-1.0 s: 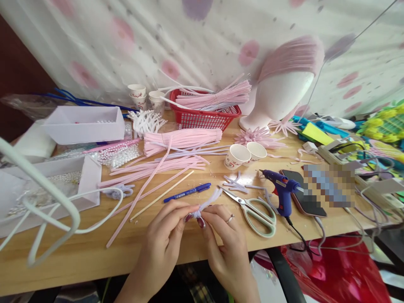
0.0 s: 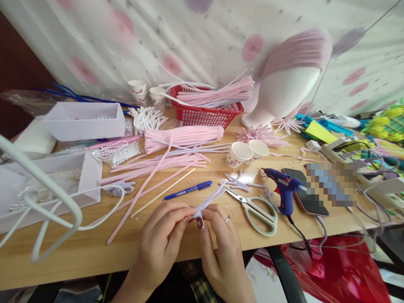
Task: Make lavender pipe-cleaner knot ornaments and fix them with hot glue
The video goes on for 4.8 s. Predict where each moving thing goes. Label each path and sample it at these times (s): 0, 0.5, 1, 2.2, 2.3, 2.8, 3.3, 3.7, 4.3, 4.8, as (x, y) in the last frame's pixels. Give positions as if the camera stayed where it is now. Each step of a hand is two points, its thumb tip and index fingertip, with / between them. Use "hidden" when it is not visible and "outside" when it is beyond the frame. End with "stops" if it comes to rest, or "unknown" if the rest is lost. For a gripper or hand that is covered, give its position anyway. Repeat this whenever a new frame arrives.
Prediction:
lavender pipe-cleaner knot: (198, 213) (202, 209) (204, 209) (202, 220) (203, 220) (202, 222) (201, 225) (202, 221) stops
left hand: (184, 215)/(196, 214) (189, 210)/(198, 215) (194, 217)/(202, 212) (190, 225)/(202, 229) (190, 226)/(203, 231) (193, 229)/(202, 238) (195, 228)/(202, 240) (195, 219)/(197, 233) (191, 225)/(193, 243) (197, 219)/(187, 239)
right hand: (203, 224)/(191, 219) (203, 215)/(194, 218) (206, 215)/(209, 232) (209, 219)/(203, 235) (209, 221)/(202, 235) (206, 226)/(199, 240) (204, 227)/(206, 242) (206, 222)/(206, 241) (207, 226)/(202, 240) (205, 222)/(204, 234)

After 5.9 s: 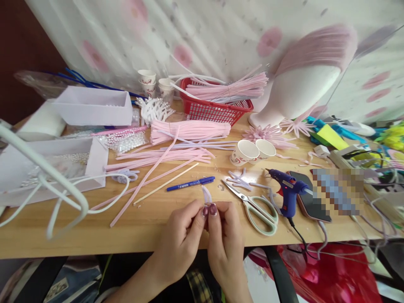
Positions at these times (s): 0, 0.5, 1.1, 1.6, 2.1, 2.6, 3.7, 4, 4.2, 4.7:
lavender pipe-cleaner knot: (209, 207) (212, 217) (193, 222) (205, 219) (206, 220) (204, 219) (209, 226) (210, 228) (205, 225) (205, 222)
left hand: (206, 207)/(204, 229) (214, 211)/(202, 238) (196, 216)/(181, 245) (207, 218)/(195, 247) (206, 217)/(205, 243) (198, 215)/(203, 245) (204, 226)/(203, 231) (201, 226)/(203, 237) (195, 224)/(202, 234) (197, 221)/(201, 230)
right hand: (213, 210)/(207, 217) (215, 217)/(207, 221) (234, 204)/(228, 211) (207, 224)/(203, 216) (211, 209)/(216, 215) (217, 204)/(211, 200) (220, 223)/(210, 216) (217, 224)/(206, 215) (210, 219)/(201, 211) (207, 214)/(208, 211)

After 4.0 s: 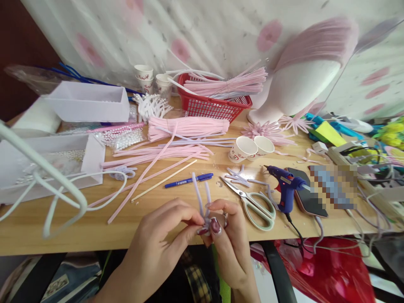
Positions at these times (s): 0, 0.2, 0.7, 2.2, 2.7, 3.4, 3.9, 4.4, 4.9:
lavender pipe-cleaner knot: (207, 224) (203, 221) (203, 218) (201, 219) (203, 218) (202, 215) (201, 221) stops
left hand: (198, 222)/(200, 232) (193, 220)/(199, 230) (194, 217)/(199, 225) (198, 215)/(199, 228) (200, 210)/(200, 230) (195, 209)/(198, 222) (190, 214)/(192, 228) (191, 210)/(195, 216) (188, 211)/(195, 220)
right hand: (215, 219)/(204, 211) (208, 215)/(199, 207) (205, 210)/(205, 207) (209, 204)/(208, 198) (216, 206)/(224, 220) (218, 210)/(212, 217) (207, 217)/(202, 225) (204, 214)/(199, 225) (203, 217)/(200, 223)

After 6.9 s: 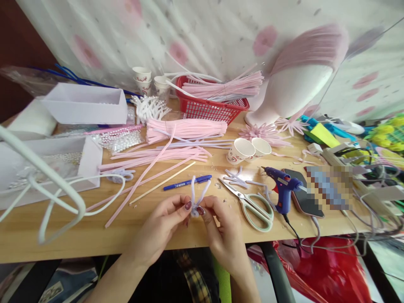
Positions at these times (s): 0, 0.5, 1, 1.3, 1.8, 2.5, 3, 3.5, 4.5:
lavender pipe-cleaner knot: (195, 210) (203, 209) (208, 210) (207, 206) (204, 212) (209, 220) (202, 218) (204, 214) (203, 222)
left hand: (196, 203)/(194, 208) (209, 203)/(201, 208) (208, 203)/(207, 220) (203, 203)/(204, 221) (201, 207)/(198, 225) (201, 215)/(207, 233) (198, 203)/(194, 228) (200, 206)/(198, 228) (208, 221)/(212, 220)
right hand: (202, 209)/(194, 213) (211, 204)/(203, 214) (213, 199)/(211, 210) (219, 195)/(208, 209) (209, 207)/(205, 225) (211, 210)/(211, 233) (208, 214)/(201, 236) (213, 214)/(207, 232) (217, 225)/(201, 225)

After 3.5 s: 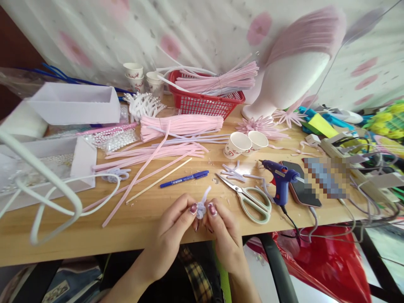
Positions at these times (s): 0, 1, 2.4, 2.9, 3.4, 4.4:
lavender pipe-cleaner knot: (201, 210) (199, 217) (201, 216) (197, 208) (198, 206) (196, 202)
left hand: (196, 202)/(194, 223) (204, 216)/(208, 214) (209, 205)/(202, 217) (188, 206)/(195, 204) (190, 203)/(198, 204) (185, 200)/(189, 198)
right hand: (210, 208)/(204, 227) (213, 219)/(196, 220) (210, 220)/(198, 221) (208, 209)/(199, 213) (209, 202)/(199, 216) (202, 199)/(198, 217)

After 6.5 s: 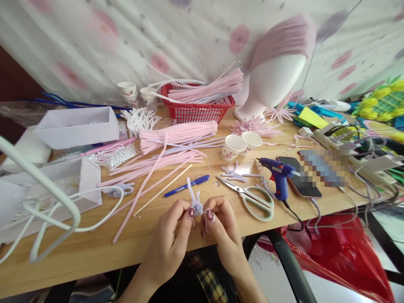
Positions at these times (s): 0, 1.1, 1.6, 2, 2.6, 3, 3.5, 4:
lavender pipe-cleaner knot: (198, 209) (204, 221) (207, 227) (202, 216) (197, 212) (197, 220) (208, 229) (207, 227)
left hand: (192, 210)/(195, 223) (196, 222)/(209, 228) (205, 222)/(210, 239) (191, 219)/(207, 217) (185, 215)/(194, 209) (195, 220)/(204, 222) (213, 239)/(216, 230) (209, 231)/(209, 232)
right hand: (208, 210)/(206, 216) (193, 228)/(193, 213) (195, 235)/(198, 215) (208, 213)/(204, 212) (205, 216)/(202, 216) (202, 221)/(209, 211) (199, 200)/(202, 217) (201, 188)/(211, 213)

